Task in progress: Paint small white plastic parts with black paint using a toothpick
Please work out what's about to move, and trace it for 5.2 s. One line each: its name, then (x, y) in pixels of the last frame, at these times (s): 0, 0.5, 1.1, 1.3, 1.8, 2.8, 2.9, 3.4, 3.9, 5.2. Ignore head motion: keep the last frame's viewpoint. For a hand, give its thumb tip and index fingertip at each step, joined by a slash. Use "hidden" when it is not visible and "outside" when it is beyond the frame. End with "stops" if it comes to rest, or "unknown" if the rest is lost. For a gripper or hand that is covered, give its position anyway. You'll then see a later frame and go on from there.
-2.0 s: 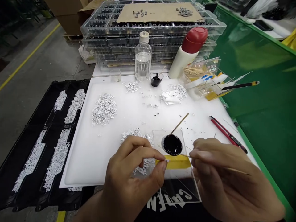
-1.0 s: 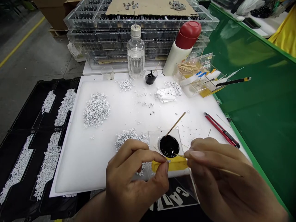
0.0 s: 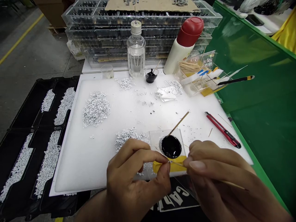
long wooden toothpick: (208, 175) (210, 164) (214, 175) (216, 179) (209, 178) hidden hidden (216, 176) (208, 175) (209, 169)
right hand: (185, 163)/(182, 163) (185, 158)/(181, 154) unknown

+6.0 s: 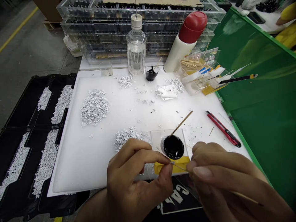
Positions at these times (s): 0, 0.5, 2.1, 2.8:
right hand: (185, 169)/(177, 173) (179, 168)/(174, 173) (183, 167)/(187, 167) unknown

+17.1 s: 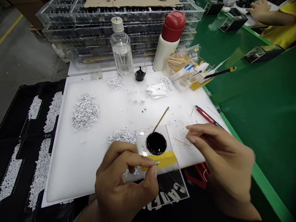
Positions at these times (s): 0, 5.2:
left hand: (141, 158)/(150, 167) (105, 143)/(107, 145)

